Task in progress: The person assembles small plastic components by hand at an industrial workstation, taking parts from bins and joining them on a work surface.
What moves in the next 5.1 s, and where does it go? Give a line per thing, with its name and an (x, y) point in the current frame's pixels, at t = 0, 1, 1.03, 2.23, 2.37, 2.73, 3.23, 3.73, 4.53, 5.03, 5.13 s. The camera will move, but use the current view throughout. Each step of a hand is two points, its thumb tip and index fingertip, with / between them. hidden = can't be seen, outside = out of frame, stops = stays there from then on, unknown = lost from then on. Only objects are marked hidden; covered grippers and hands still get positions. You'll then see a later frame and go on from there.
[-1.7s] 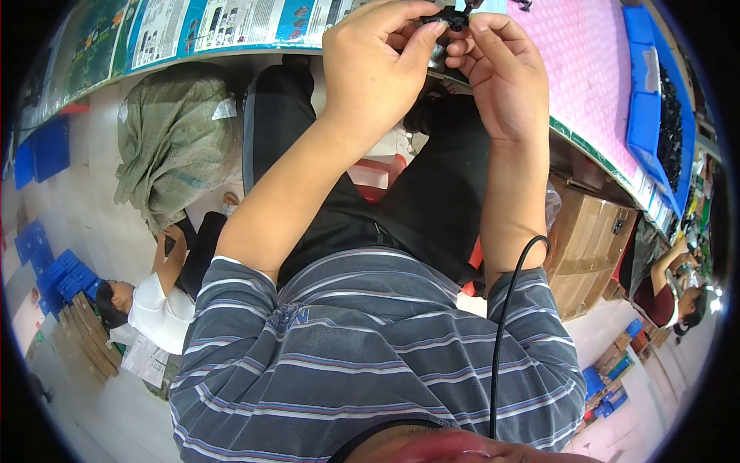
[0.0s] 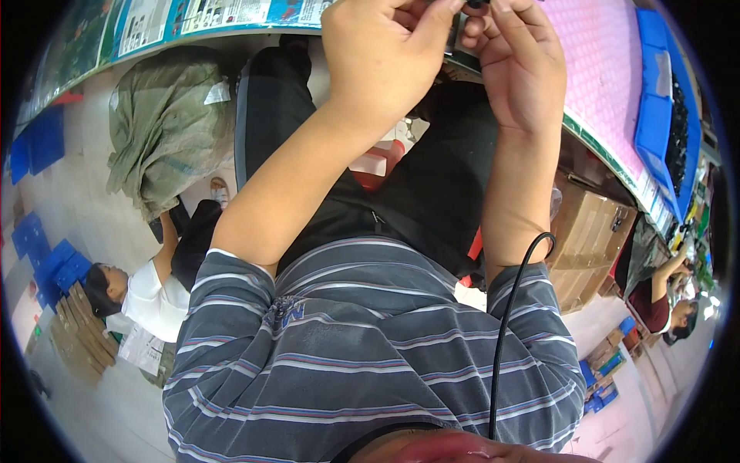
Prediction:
black plastic housing: (474, 3) hidden hidden (473, 93) hidden hidden hidden hidden hidden hidden hidden
left hand: outside outside outside (441, 115)/(438, 89) (416, 94)/(410, 71) outside outside outside outside outside outside
right hand: (522, 7)/(513, 8) (525, 4)/(516, 6) outside (501, 97)/(491, 79) (675, 127)/(658, 104) (541, 4)/outside (548, 5)/(552, 2) (550, 1)/(555, 1) (543, 14)/(543, 10) (558, 22)/(557, 16) (571, 32)/(571, 28)

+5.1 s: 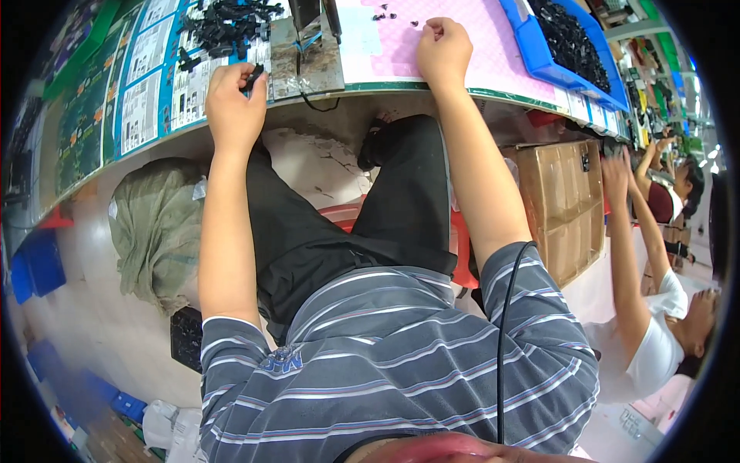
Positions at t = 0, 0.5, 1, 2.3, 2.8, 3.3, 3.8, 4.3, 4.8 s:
black plastic housing: (252, 78) (244, 77) (247, 78) (223, 103) (281, 147) (323, 159) (334, 174) stops
tiny black insert with spring: hidden hidden hidden hidden hidden (367, 144) (346, 175) stops
left hand: (264, 77)/(253, 70) (258, 74)/(247, 69) (259, 75)/(249, 70) (234, 107)/(226, 104) (290, 151)/(283, 141) (329, 168)/(320, 158) (339, 188)/(335, 170) stops
right hand: (429, 28)/(429, 25) (403, 23)/(410, 21) (409, 25)/(411, 26) (398, 23)/(402, 27) (415, 23)/(417, 25) (370, 147)/(370, 139) (350, 176)/(350, 171) stops

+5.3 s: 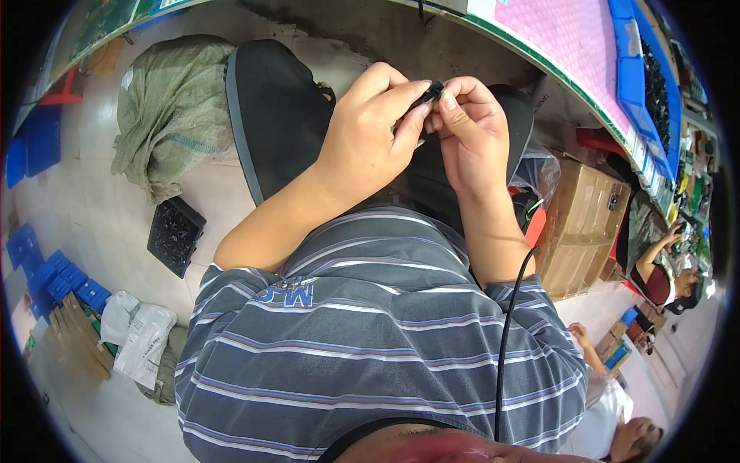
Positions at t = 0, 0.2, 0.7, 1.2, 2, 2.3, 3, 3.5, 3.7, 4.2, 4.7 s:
black plastic housing: (429, 94) (429, 93) (421, 98) (406, 94) (403, 94) (406, 96) (411, 92) (409, 95) (410, 92) (424, 108) (427, 117)
tiny black insert with spring: hidden hidden hidden hidden (447, 105) (439, 108) hidden hidden hidden (449, 106) (437, 126)
left hand: (425, 109)/(431, 85) (425, 108)/(430, 84) (422, 105)/(426, 88) (412, 107)/(409, 86) (412, 106)/(397, 89) (414, 108)/(400, 90) (417, 110)/(407, 89) (424, 113)/(415, 86) (421, 110)/(412, 88) (425, 120)/(427, 97) (422, 127)/(433, 100)
right hand: (444, 95)/(445, 94) (447, 95)/(445, 95) (443, 94)/(418, 87) (449, 97)/(440, 95) (445, 104)/(438, 91) (448, 103)/(442, 100) (451, 104)/(449, 104) (452, 107)/(442, 106) (451, 112)/(436, 110) (453, 118)/(452, 111) (440, 130)/(445, 118)

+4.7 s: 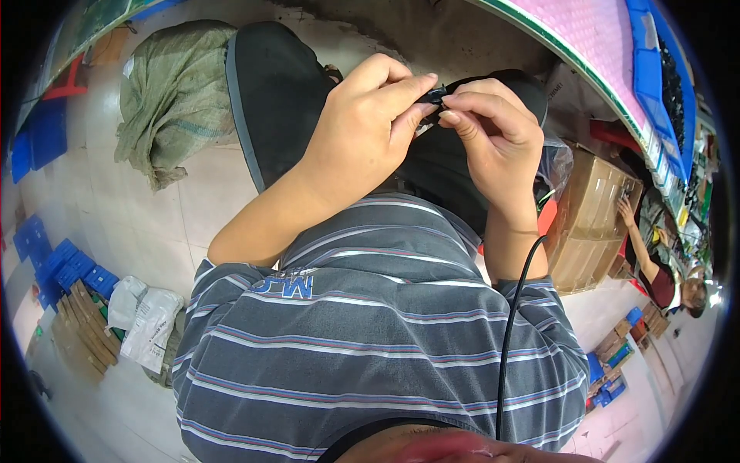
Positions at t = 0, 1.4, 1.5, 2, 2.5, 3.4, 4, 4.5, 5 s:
black plastic housing: (432, 96) (443, 104) (441, 107) (436, 105) (443, 94) (448, 90) (450, 92) (449, 93) (408, 74)
left hand: (426, 108)/(438, 79) (436, 106)/(449, 87) (435, 106)/(447, 91) (436, 111)/(442, 98) (438, 96)/(441, 82) (438, 107)/(439, 87) unknown
right hand: (447, 111)/(451, 98) (454, 115)/(460, 112) (451, 118)/(457, 115) (454, 121)/(457, 117) (462, 99)/(460, 101) (468, 96)/(459, 99) (470, 96)/(461, 102) (468, 94)/(459, 94) (425, 85)/(421, 75)

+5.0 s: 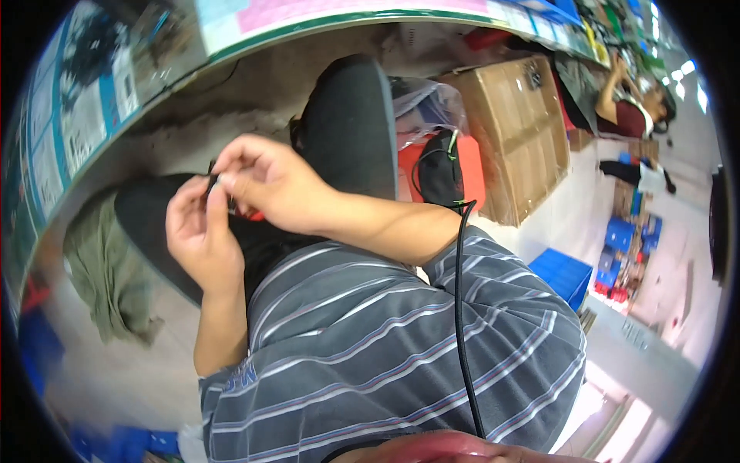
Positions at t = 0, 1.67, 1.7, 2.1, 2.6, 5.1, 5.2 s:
black plastic housing: (213, 179) (217, 113) (214, 108) (196, 62) (202, 42) hidden hidden
left hand: (216, 191)/(204, 183) (213, 131)/(204, 120) (211, 125)/(202, 113) (197, 74)/(186, 62) (200, 50)/(193, 42) (183, 31)/(179, 28) (183, 31)/(179, 28)
right hand: (224, 181)/(220, 172) (230, 109)/(229, 101) (229, 103)/(228, 95) (217, 52)/(215, 51) (223, 23)/(217, 31) unknown

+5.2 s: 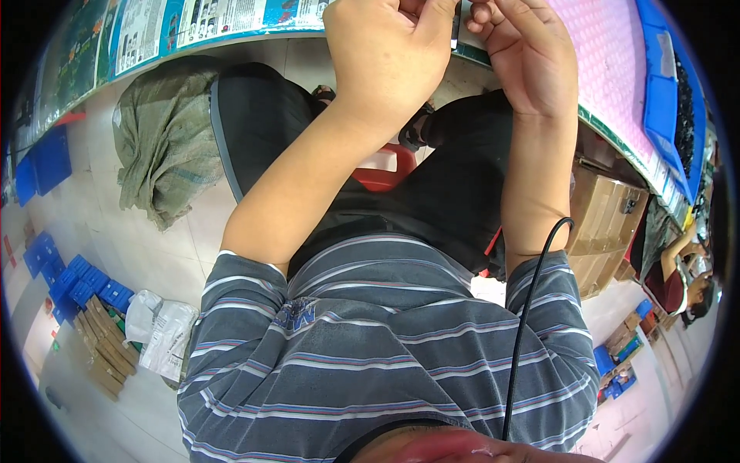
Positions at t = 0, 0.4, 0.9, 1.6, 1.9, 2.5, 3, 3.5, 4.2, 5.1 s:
black plastic housing: hidden hidden hidden hidden hidden hidden outside (323, 42) (383, 158) (382, 182)
tiny black insert with spring: hidden hidden hidden hidden hidden hidden hidden hidden (404, 144) (408, 190)
left hand: outside outside (439, 53)/(429, 27) (375, 78)/(364, 58) (349, 49)/(342, 34) outside outside (310, 49)/(318, 27) (396, 177)/(400, 143) (385, 187)/(386, 166)

